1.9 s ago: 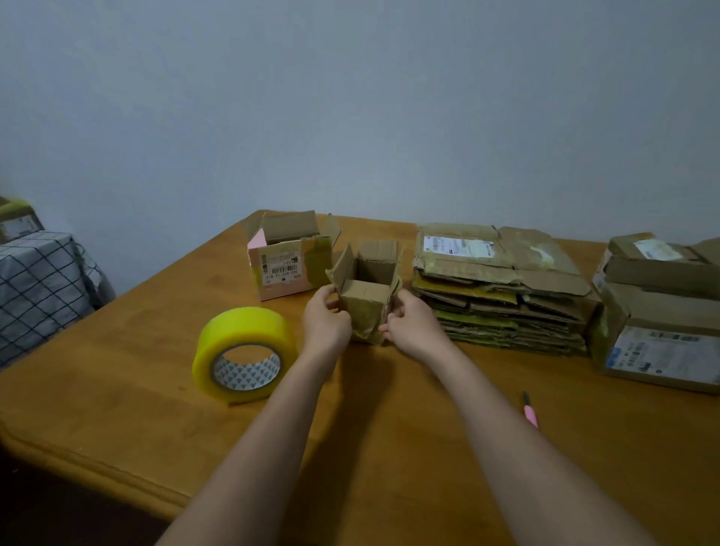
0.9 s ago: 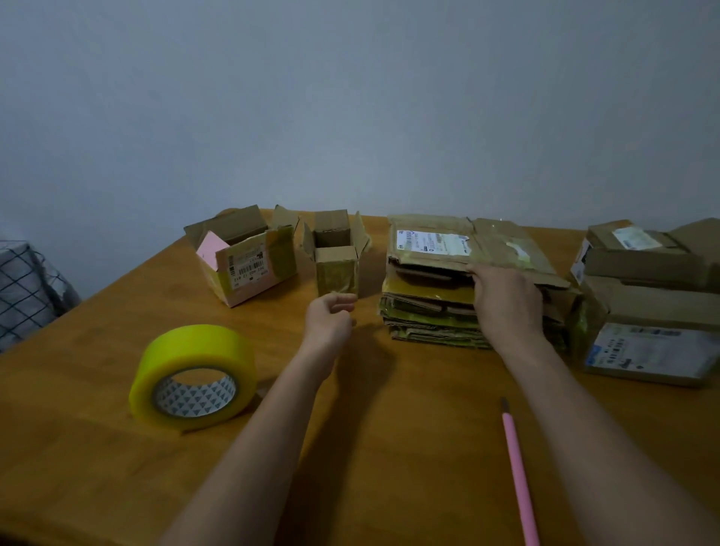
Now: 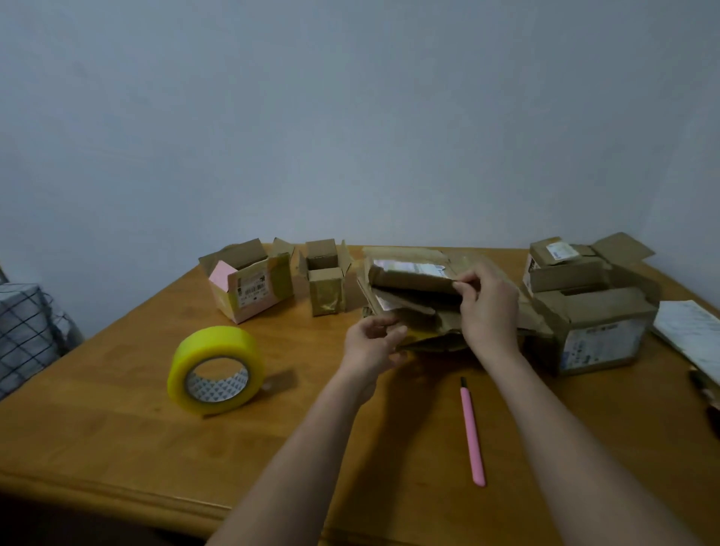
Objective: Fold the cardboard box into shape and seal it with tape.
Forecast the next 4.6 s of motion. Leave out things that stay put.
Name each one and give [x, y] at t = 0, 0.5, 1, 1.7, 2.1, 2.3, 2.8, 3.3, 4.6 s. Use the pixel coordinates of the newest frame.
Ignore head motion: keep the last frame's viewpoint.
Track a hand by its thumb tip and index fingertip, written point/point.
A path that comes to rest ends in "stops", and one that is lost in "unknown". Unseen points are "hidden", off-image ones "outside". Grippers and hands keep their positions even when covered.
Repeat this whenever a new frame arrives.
medium brown cardboard box with old tape: [433, 281] [458, 222] [394, 260] [318, 416] [317, 415] [330, 405] [324, 424] [326, 412] [340, 434]
left hand: [401, 333]/[398, 320] [377, 327]/[377, 309] [315, 301]/[321, 275] [258, 380]/[245, 375] [262, 356]/[256, 320] [273, 357]/[256, 299] [271, 348]/[283, 303] [262, 346]/[276, 318] [286, 385]/[297, 370]
right hand: [461, 279]/[456, 280] [498, 216]/[504, 215] [456, 196]/[461, 202] [401, 290]/[400, 301] [377, 359]/[403, 287] [376, 361]/[416, 271] [384, 371]/[368, 355] [395, 342]/[378, 332] [398, 357]/[384, 357]

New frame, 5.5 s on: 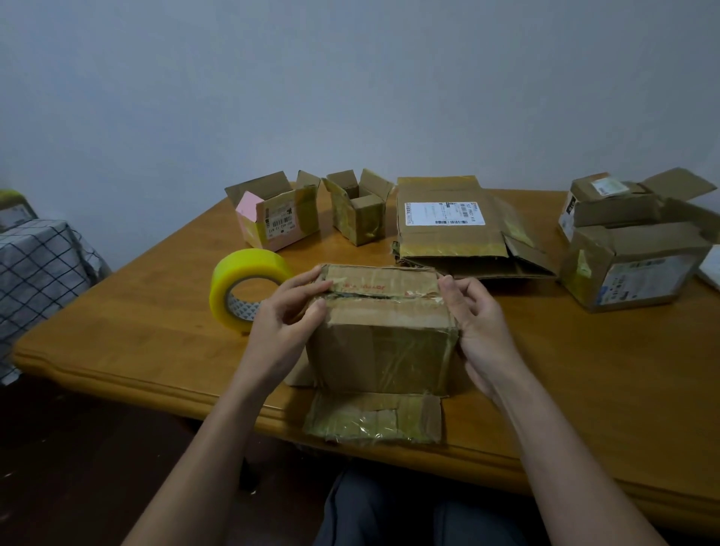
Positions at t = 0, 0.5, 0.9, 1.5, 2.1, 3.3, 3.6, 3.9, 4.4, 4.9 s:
medium brown cardboard box with old tape: [380, 335] [378, 337] [378, 338] [407, 320] stops
yellow packing tape roll: [250, 289] [250, 289] [250, 289] [250, 289] [240, 288] [209, 270] [195, 280] [189, 283] [157, 238] [227, 180]
left hand: [325, 296]/[335, 279] [319, 302]/[322, 262] [317, 302]/[325, 280] [214, 282]/[213, 263] [236, 306]/[214, 270] [195, 299]/[188, 276] [183, 309]/[178, 289] [180, 312]/[175, 294] [155, 275]/[156, 260] [216, 224]/[223, 204]
right hand: [440, 276]/[431, 286] [425, 276]/[421, 265] [432, 282]/[420, 278] [285, 252]/[269, 238] [269, 318]/[287, 287] [280, 320]/[286, 277] [273, 329]/[278, 327] [286, 321]/[281, 329] [266, 246]/[261, 246] [364, 217]/[365, 212]

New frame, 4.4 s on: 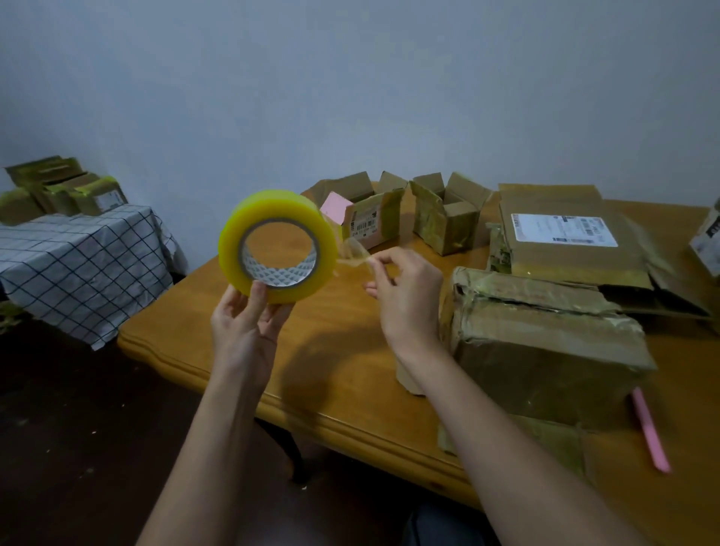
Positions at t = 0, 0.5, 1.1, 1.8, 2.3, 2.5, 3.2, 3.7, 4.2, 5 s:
medium brown cardboard box with old tape: [542, 351] [542, 351] [542, 351] [542, 351] [542, 351] [542, 351] [542, 351] [542, 351] [542, 351] [528, 360]
yellow packing tape roll: [278, 247] [376, 195] [505, 253] [501, 261] [503, 255] [505, 250] [529, 257] [528, 262] [527, 263] [482, 260]
left hand: [263, 280]/[263, 265] [349, 239]/[349, 215] [476, 269]/[462, 234] [467, 279]/[458, 240] [470, 269]/[459, 233] [471, 266]/[468, 240] [490, 269]/[485, 235] [492, 275]/[487, 242] [493, 276]/[485, 242] [445, 271]/[433, 232]
right hand: [374, 258]/[369, 258] [511, 240]/[513, 234] [607, 313]/[614, 310] [612, 299]/[614, 319] [631, 281]/[632, 299] [643, 272]/[644, 286] [654, 286]/[655, 304] [617, 313]/[614, 343] [652, 326]/[616, 322] [548, 370]/[580, 282]

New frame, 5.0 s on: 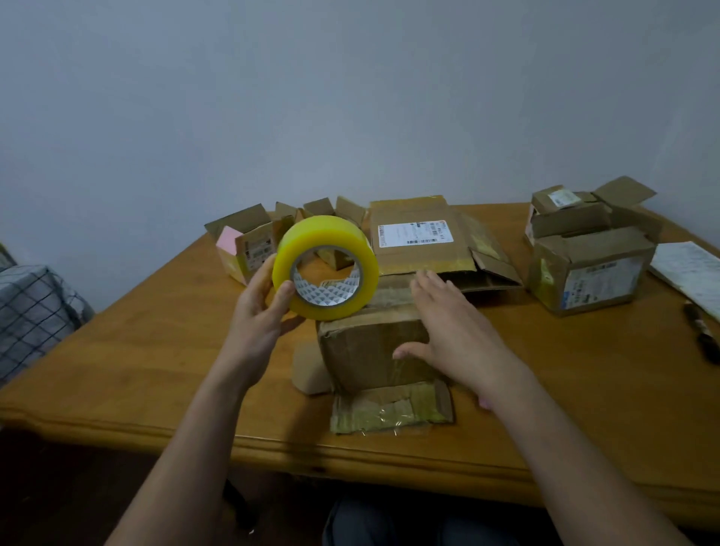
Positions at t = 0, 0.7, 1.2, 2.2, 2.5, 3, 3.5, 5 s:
medium brown cardboard box with old tape: [377, 343] [375, 336] [372, 334] [372, 332] [364, 335] [342, 323] [335, 313] [333, 301]
yellow packing tape roll: [325, 268] [272, 284] [264, 329] [272, 362] [258, 395] [257, 389] [274, 411] hidden
pink utility knife: [483, 403] [483, 403] [483, 403] [483, 403] [483, 403] [483, 403] [483, 403] [466, 381]
left hand: [291, 281]/[287, 251] [242, 292]/[234, 264] [236, 348]/[237, 319] [290, 317]/[283, 302] [292, 344]/[279, 331] [266, 317]/[270, 329] [301, 332]/[277, 352] unknown
right hand: [391, 348]/[408, 274] [352, 350]/[361, 276] [351, 348]/[357, 278] [319, 337]/[328, 300] [324, 343]/[324, 308] [312, 326]/[303, 301] [330, 316]/[319, 293] [465, 364]/[449, 352]

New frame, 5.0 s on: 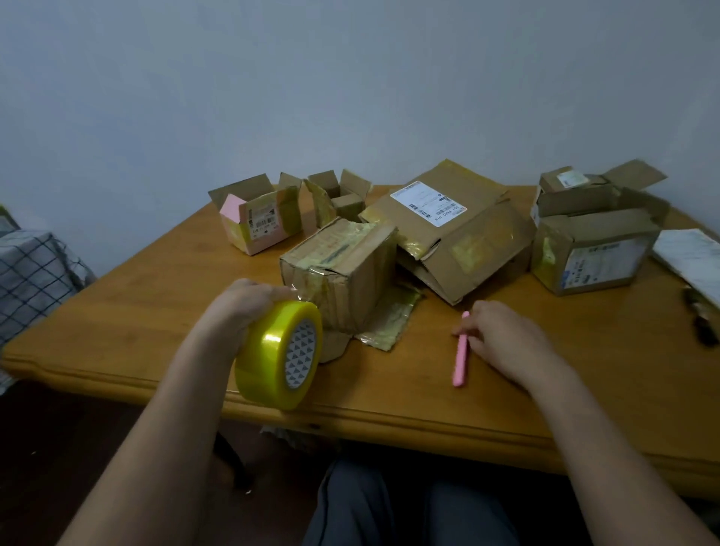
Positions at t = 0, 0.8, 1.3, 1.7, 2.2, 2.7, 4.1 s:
yellow packing tape roll: hidden [279, 361] [275, 360] [275, 360] [276, 359] [281, 361] [348, 334]
pink utility knife: [461, 349] [336, 258] [333, 267] [340, 284] [326, 273] [372, 251] hidden
right hand: [462, 336]/[447, 324] [326, 255]/[326, 269] [321, 270]/[324, 271] [320, 301]/[328, 303] [309, 281]/[298, 283] [357, 248]/[350, 248] [393, 311]/[398, 335]

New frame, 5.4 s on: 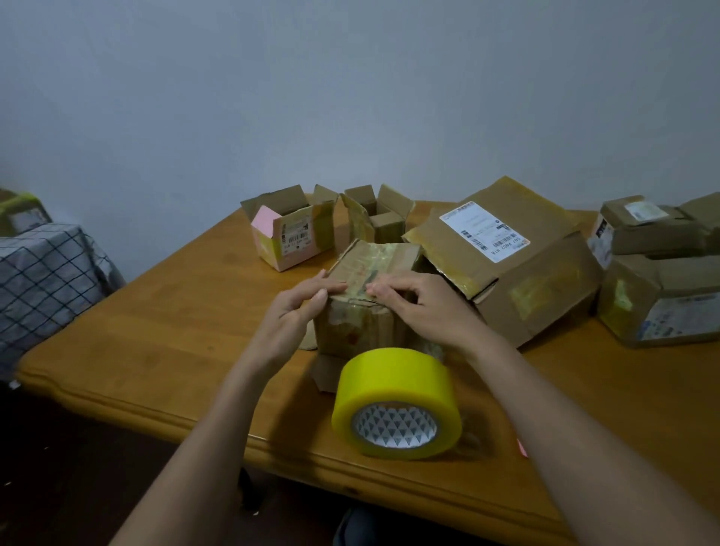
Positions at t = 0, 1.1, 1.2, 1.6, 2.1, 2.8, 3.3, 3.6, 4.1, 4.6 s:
medium brown cardboard box with old tape: [368, 298] [361, 297] [360, 296] [360, 296] [357, 289] [359, 286] [366, 297] [370, 298] [373, 300] [371, 304]
left hand: [328, 291]/[348, 288] [343, 318]/[335, 273] [344, 320]/[335, 274] [349, 315]/[334, 275] [310, 294]/[289, 286] [329, 283]/[307, 281] [321, 303]/[307, 299] [335, 297]/[315, 298] [329, 284]/[322, 281] [329, 277]/[325, 288]
right hand: [373, 289]/[365, 293] [353, 310]/[371, 275] [354, 311]/[369, 272] [360, 313]/[369, 270] [376, 259]/[410, 231] [375, 280]/[426, 267] [406, 292]/[430, 273] [394, 292]/[432, 267] [392, 281]/[426, 271] [388, 271]/[418, 284]

